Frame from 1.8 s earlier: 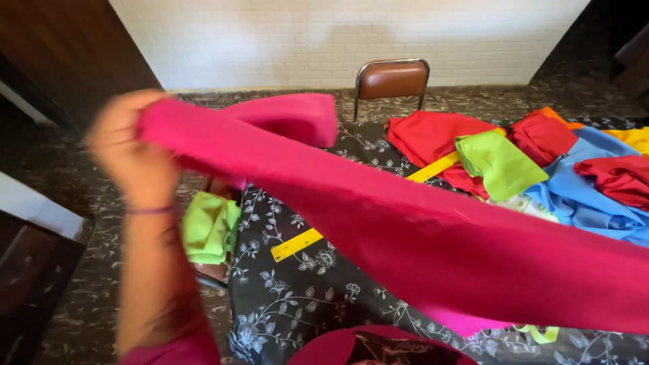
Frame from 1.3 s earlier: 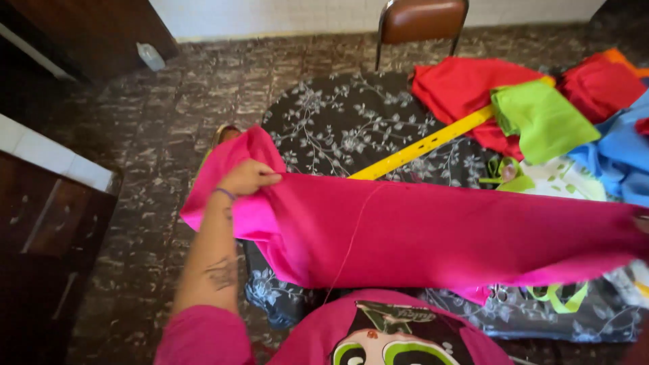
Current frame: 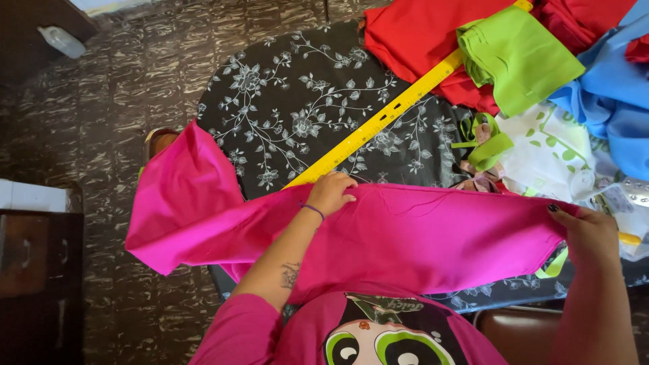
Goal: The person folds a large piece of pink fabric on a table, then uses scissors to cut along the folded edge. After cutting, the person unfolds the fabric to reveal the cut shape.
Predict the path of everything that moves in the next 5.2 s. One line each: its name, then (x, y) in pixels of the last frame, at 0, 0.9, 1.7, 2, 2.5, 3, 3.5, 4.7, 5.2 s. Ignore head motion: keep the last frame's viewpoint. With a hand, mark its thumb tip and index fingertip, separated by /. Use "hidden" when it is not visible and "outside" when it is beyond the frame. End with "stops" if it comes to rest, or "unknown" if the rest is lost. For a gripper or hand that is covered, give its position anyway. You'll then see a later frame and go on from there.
large pink fabric: (350, 238) (353, 232) (333, 263) (335, 269) (300, 250) (292, 252) (289, 252) (287, 256) (286, 248)
left hand: (355, 198)/(356, 186) (355, 189)/(354, 188) (326, 237)/(329, 232) (332, 246)/(339, 231) (405, 230)/(407, 204) (413, 224)/(417, 215) (417, 231)/(422, 221) (421, 243)/(426, 241) (420, 241)/(418, 230)
right hand: (550, 211)/(553, 219) (559, 216)/(560, 209) (550, 233)/(546, 225) (545, 236)/(540, 227) (546, 248)/(542, 236) (549, 260)/(545, 246) (555, 260)/(548, 246) (559, 262)/(555, 247) (557, 270)/(548, 256)

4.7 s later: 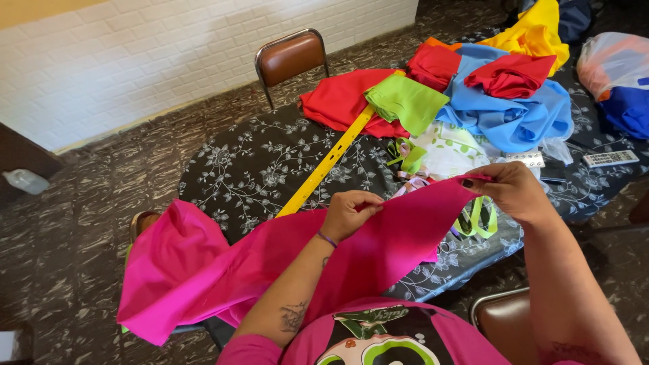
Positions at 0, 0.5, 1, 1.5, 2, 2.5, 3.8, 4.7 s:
large pink fabric: (284, 251) (281, 248) (279, 251) (281, 250) (303, 241) (359, 223) (362, 209) (358, 211)
left hand: (381, 208)/(382, 204) (381, 210)/(377, 205) (377, 211)/(375, 208) (377, 221)/(377, 216) (377, 238)/(374, 238) (421, 199)/(422, 201) (432, 201)/(432, 203) (428, 201)/(427, 204)
right hand: (466, 184)/(461, 178) (467, 189)/(459, 184) (474, 190)/(464, 184) (463, 195)/(461, 190) (435, 212)/(432, 209) (471, 189)/(468, 188) (515, 177)/(517, 184) (516, 177)/(518, 179)

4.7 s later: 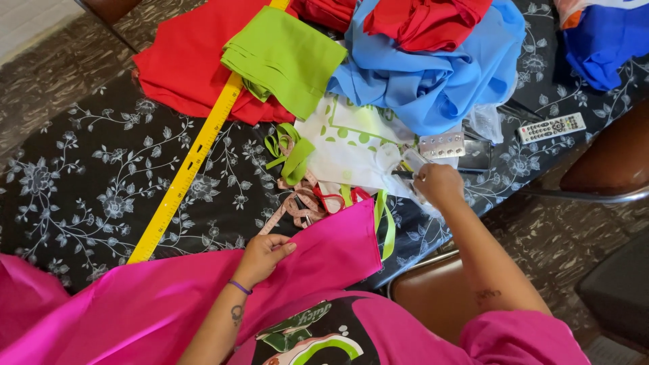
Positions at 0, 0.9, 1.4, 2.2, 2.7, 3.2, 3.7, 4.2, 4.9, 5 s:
large pink fabric: (182, 299) (179, 300) (179, 300) (171, 306) (161, 312) (161, 319) (170, 315) (170, 316) (158, 322) (158, 322)
left hand: (293, 246)/(295, 247) (293, 246)/(296, 247) (289, 247)/(292, 247) (291, 247)/(292, 247) (287, 244)/(285, 245) (286, 250)/(287, 245) (286, 253)/(290, 244) (288, 257)/(291, 248) (286, 262)/(295, 255) (287, 263)/(295, 256)
right hand: (418, 182)/(423, 181) (426, 190)/(426, 191) (426, 188)/(427, 190) (421, 190)/(427, 193) (424, 193)/(433, 193) (320, 247)/(321, 241) (307, 250)/(311, 246) (303, 249)/(301, 236) (307, 253)/(295, 248) (305, 254)/(292, 251)

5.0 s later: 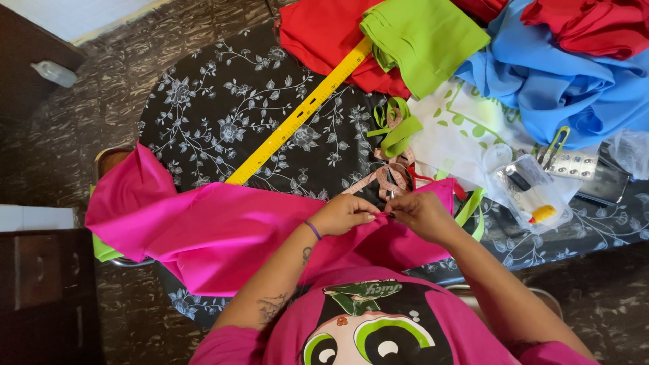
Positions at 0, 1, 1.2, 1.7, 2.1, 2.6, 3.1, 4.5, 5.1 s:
large pink fabric: (253, 226) (249, 228) (246, 229) (235, 236) (224, 240) (217, 244) (222, 241) (297, 242) (236, 226)
left hand: (373, 218)/(381, 215) (362, 232)/(369, 217) (355, 234)/(361, 217) (336, 238)/(346, 221) (324, 240)/(322, 231) (315, 247)/(318, 234) (312, 238)/(315, 229) (297, 219)/(297, 222) (304, 217)/(296, 225)
right hand: (393, 215)/(382, 208) (395, 223)/(391, 217) (392, 228)/(381, 203) (395, 244)/(391, 237) (404, 265)/(403, 256) (405, 275)/(402, 264) (414, 267)/(410, 257) (501, 151)/(503, 140) (531, 137)/(522, 134)

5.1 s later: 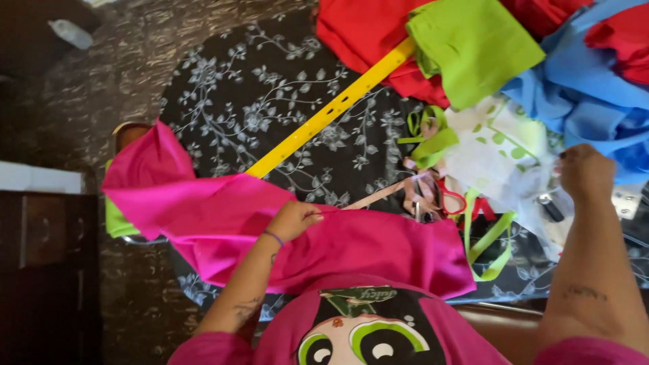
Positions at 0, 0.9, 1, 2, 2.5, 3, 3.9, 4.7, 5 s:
large pink fabric: (253, 218) (242, 224) (241, 224) (235, 231) (233, 233) (232, 238) (263, 250) (257, 237) (249, 234)
left hand: (323, 216)/(314, 223) (318, 226)/(322, 220) (318, 226)/(323, 220) (318, 244)/(327, 238) (319, 244)/(328, 239) (321, 250)/(328, 249) (269, 216)/(276, 209) (299, 254)/(291, 235) (294, 249)/(292, 236)
right hand: (569, 161)/(559, 157) (343, 235)/(339, 231) (343, 235)/(339, 231) (343, 241)/(334, 239) (342, 243)/(334, 240) (331, 253)/(332, 244) (410, 255)/(410, 250) (428, 258)/(431, 254) (393, 282)/(393, 283)

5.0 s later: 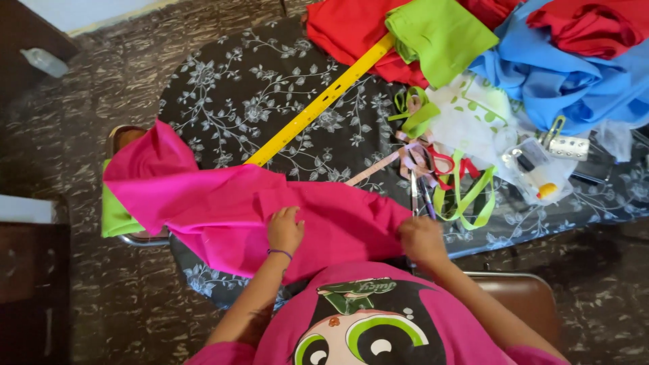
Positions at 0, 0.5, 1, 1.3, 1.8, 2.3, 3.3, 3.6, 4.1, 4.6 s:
large pink fabric: (259, 208) (272, 211) (268, 215) (265, 212) (258, 215) (255, 217) (252, 216) (250, 216) (246, 216) (264, 219)
metal scissors: hidden hidden hidden hidden hidden hidden hidden (392, 218) (360, 218) (385, 195)
loose pink thread: hidden hidden hidden (342, 220) (341, 219) (334, 216) (333, 212) (332, 210) (333, 209) (268, 69)
left hand: (302, 221)/(299, 210) (362, 217)/(354, 202) (349, 236)/(340, 237) (336, 222)/(334, 222) (334, 217)/(334, 216) (331, 213)/(330, 213) (330, 207)/(329, 211) (330, 211)/(329, 212) (331, 208)/(331, 209) (261, 92)/(266, 93)
right hand: (401, 235)/(400, 238) (424, 223)/(421, 220) (424, 220)/(423, 223) (439, 226)/(439, 228) (419, 237)/(418, 234) (402, 260)/(387, 255) (429, 267)/(423, 269) (414, 238)/(407, 224) (381, 232)/(382, 223) (391, 221)/(396, 202)

